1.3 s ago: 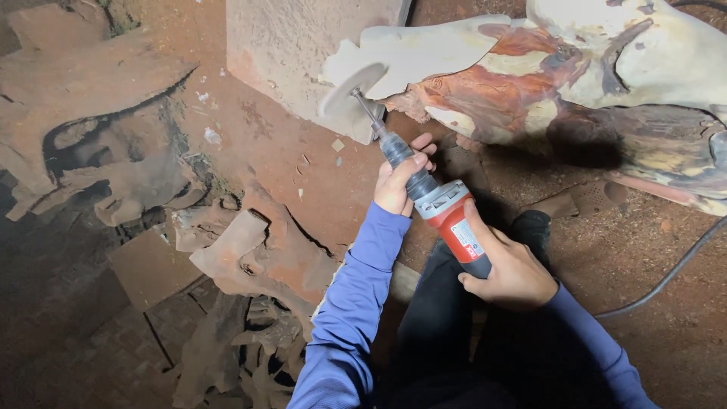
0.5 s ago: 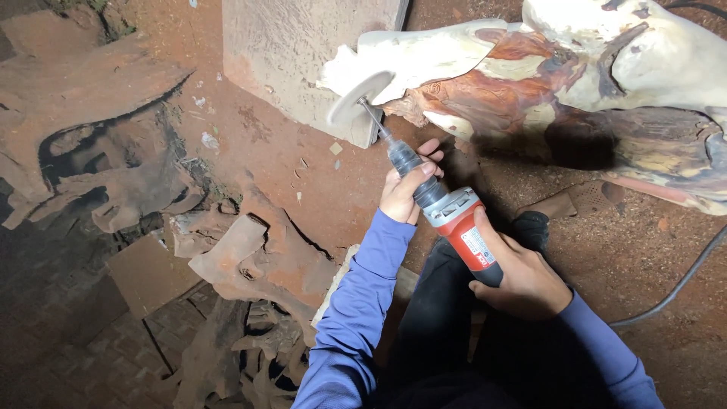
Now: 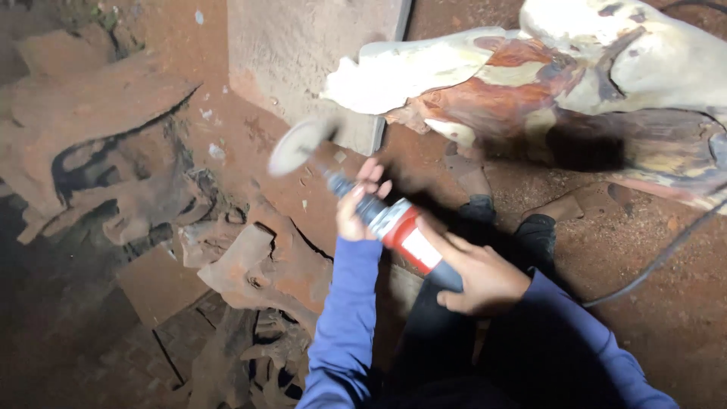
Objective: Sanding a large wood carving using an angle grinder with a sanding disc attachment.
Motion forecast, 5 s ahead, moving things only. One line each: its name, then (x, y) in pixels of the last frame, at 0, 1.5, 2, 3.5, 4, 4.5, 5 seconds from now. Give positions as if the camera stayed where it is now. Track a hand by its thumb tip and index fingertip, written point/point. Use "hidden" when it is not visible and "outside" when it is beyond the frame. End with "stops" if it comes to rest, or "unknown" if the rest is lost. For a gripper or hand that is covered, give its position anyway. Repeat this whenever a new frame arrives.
red and black angle grinder with sanding disc: (393, 223) (464, 215) (493, 217) (525, 210) (537, 164) (532, 131) (457, 159)
left hand: (366, 187)/(377, 183) (434, 182)/(442, 183) (469, 174)/(474, 173) (515, 154)/(516, 137) (509, 114)/(510, 125) (503, 88)/(507, 95) (418, 131)/(425, 136)
right hand: (437, 299)/(419, 220) (527, 302)/(508, 233) (538, 311)/(534, 236) (549, 331)/(573, 239) (593, 288)/(596, 183) (605, 252)/(588, 146) (553, 252)/(508, 159)

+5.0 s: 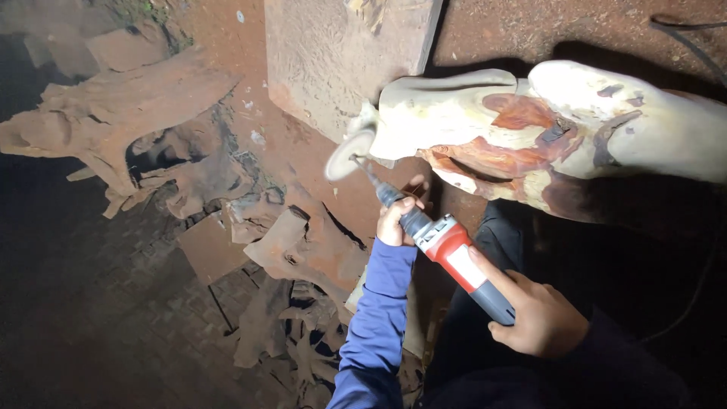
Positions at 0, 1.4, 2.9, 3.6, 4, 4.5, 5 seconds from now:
red and black angle grinder with sanding disc: (437, 236) (410, 210) (401, 235) (433, 258) (467, 252) (527, 217) (632, 243)
left hand: (412, 202)/(418, 205) (383, 188)/(395, 190) (388, 196)/(394, 201) (416, 222)/(425, 227) (466, 208)/(468, 215) (522, 168)/(521, 176) (605, 188)/(608, 198)
right hand: (493, 328)/(473, 247) (473, 283)/(439, 221) (416, 328)/(428, 261) (460, 351)/(466, 287) (463, 355)/(495, 284) (536, 331)/(563, 247) (691, 382)/(701, 273)

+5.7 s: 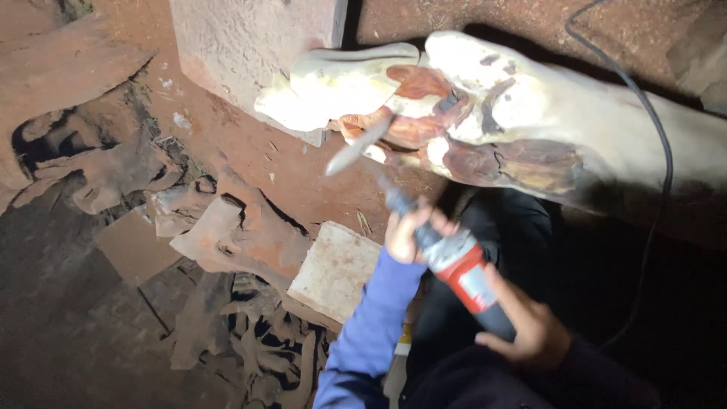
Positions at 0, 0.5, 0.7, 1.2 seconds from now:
red and black angle grinder with sanding disc: (450, 252) (448, 310) (424, 359) outside
black power cord: (668, 170) (668, 170) (668, 170) outside
left hand: (430, 210)/(432, 215) (431, 265)/(428, 270) (406, 322)/(410, 322) (538, 404)/outside
right hand: (479, 339)/(493, 274) (574, 407)/(607, 344) outside outside

